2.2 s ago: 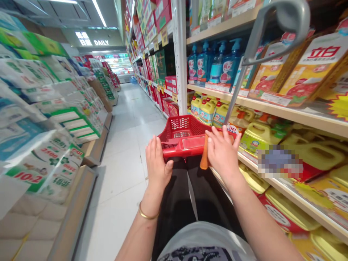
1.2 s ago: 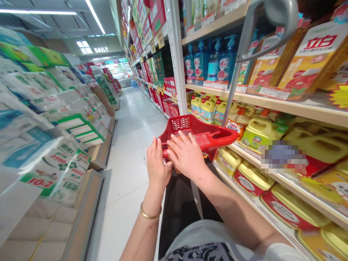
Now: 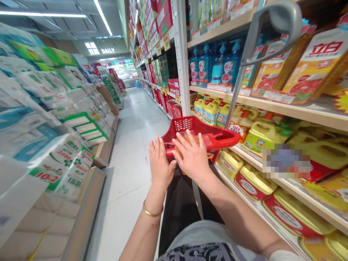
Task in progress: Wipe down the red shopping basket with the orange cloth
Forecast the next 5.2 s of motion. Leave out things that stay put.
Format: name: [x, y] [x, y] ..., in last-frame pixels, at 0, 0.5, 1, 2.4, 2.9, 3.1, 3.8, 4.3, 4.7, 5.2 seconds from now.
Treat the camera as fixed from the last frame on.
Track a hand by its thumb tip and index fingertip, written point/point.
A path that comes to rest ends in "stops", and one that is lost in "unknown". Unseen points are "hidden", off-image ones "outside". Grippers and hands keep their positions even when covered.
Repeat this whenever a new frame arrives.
orange cloth: [185, 151] [192, 156] [204, 153] [210, 145] [211, 146] [212, 146] [213, 147] [183, 148] [205, 147] [213, 147]
left hand: [178, 162]/[161, 139] [191, 155]/[179, 133] [192, 154]/[178, 134] [181, 152]/[183, 149] unknown
right hand: [175, 151]/[173, 139] [191, 145]/[187, 134] [200, 140]/[200, 129] [214, 141]/[210, 133] unknown

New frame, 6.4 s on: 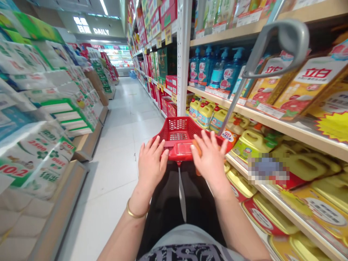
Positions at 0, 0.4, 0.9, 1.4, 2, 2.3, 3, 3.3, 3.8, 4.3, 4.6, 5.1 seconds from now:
orange cloth: [197, 152] [205, 155] [195, 154] [186, 150] [184, 149] [198, 153] [184, 151] [191, 156] [176, 150] [174, 149] [203, 154] [192, 154]
right hand: [193, 146]/[194, 136] [200, 141]/[201, 133] [192, 144]/[191, 135] [183, 148]/[183, 137] [182, 149]/[182, 137] [196, 145]/[196, 134] [184, 149]/[182, 137] [192, 146]/[189, 136] [174, 150]/[173, 138] [172, 148]/[172, 137] [202, 140]/[200, 133] [191, 144]/[189, 135]

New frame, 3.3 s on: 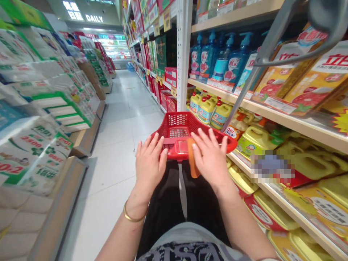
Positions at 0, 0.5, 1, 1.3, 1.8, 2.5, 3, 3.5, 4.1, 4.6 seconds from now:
orange cloth: [192, 155] [177, 150] [174, 148] [205, 153] [194, 154] [207, 153] [198, 154] [183, 153] [189, 152] [177, 154]
right hand: [194, 145]/[191, 134] [174, 149]/[173, 137] [173, 147]/[172, 135] [204, 138]/[202, 131] [192, 143]/[191, 133] [208, 143]/[206, 131] [199, 148]/[196, 135] [183, 149]/[181, 137] [188, 148]/[185, 136] [176, 153]/[173, 139]

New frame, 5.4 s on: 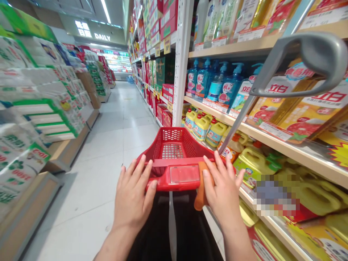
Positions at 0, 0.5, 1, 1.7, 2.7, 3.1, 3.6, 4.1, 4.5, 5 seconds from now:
orange cloth: [202, 183] [174, 182] [166, 182] [171, 186] [173, 183] [207, 185] [183, 187] [180, 190] [194, 188] [201, 189]
right hand: [205, 171]/[200, 158] [174, 181]/[171, 164] [165, 179]/[165, 163] [170, 178]/[168, 163] [167, 175]/[167, 160] [208, 167]/[204, 157] [178, 179]/[179, 163] [153, 179]/[154, 163] [195, 171]/[193, 157] [200, 172]/[198, 159]

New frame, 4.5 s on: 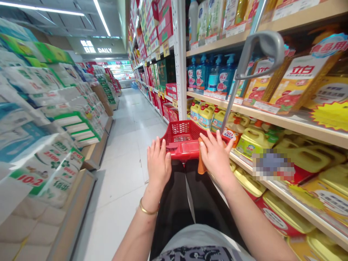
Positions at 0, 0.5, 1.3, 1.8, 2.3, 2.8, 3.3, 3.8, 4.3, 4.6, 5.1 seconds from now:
orange cloth: [202, 156] [207, 156] [198, 154] [202, 154] [194, 157] [202, 159] [211, 151] [196, 148] [173, 153] [204, 147] [189, 152]
left hand: [168, 153]/[165, 139] [169, 153]/[165, 139] [169, 153]/[165, 140] [169, 153]/[165, 140] [169, 153]/[166, 140] [170, 154]/[166, 141] [170, 154]/[167, 142] [170, 154]/[167, 142] [167, 140]/[167, 131] [171, 146]/[169, 135] [168, 146]/[167, 137]
right hand: [201, 143]/[199, 134] [204, 143]/[202, 136] [193, 145]/[193, 135] [199, 142]/[199, 132] [192, 145]/[187, 137] [186, 142]/[190, 140] [210, 142]/[201, 133] [194, 148]/[186, 140] [169, 147]/[168, 138] [205, 141]/[202, 133] [190, 147]/[188, 137]

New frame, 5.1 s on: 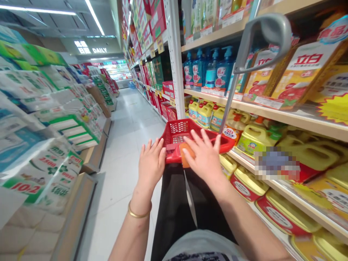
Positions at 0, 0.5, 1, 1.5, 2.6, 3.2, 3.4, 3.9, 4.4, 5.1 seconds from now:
orange cloth: [186, 154] [176, 155] [180, 154] [212, 149] [174, 154] [176, 153] [177, 153] [187, 150] [221, 144] [209, 147]
right hand: [187, 149]/[185, 137] [174, 155]/[172, 142] [179, 151]/[178, 139] [213, 147]/[212, 135] [171, 154]/[170, 143] [173, 152]/[173, 142] [172, 146]/[172, 140] [184, 149]/[183, 139] [222, 139]/[220, 130] [208, 141]/[203, 136]

